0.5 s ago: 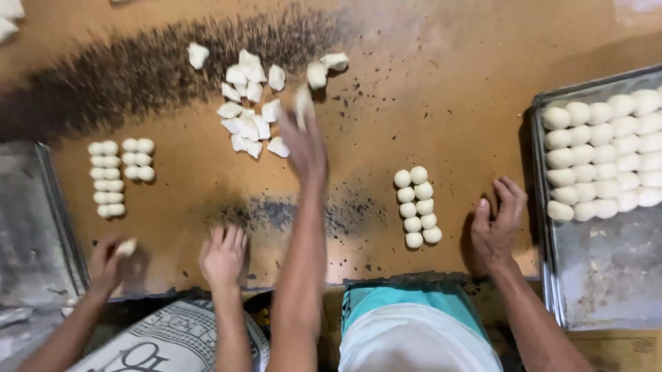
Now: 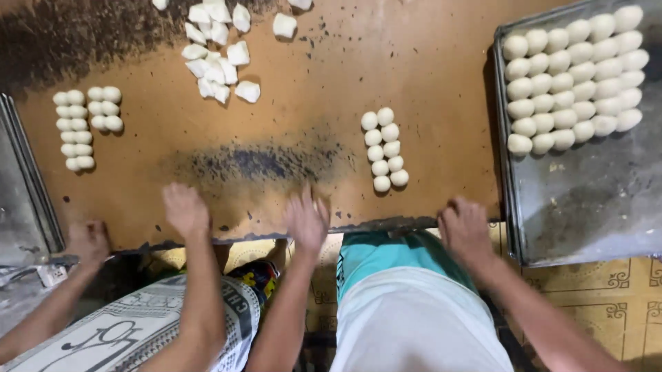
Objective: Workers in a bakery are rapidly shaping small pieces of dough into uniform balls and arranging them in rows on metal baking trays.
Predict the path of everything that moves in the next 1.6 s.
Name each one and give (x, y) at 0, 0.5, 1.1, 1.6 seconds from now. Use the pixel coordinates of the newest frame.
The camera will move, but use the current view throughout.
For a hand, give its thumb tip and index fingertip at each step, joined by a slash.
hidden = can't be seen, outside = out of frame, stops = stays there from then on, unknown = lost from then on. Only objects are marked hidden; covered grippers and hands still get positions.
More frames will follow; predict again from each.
left hand: (325, 202)/(313, 186) (328, 153)/(319, 138) (333, 124)/(321, 113) (330, 86)/(319, 78)
right hand: (437, 212)/(442, 206) (440, 150)/(437, 145) (427, 139)/(427, 139) (432, 84)/(429, 83)

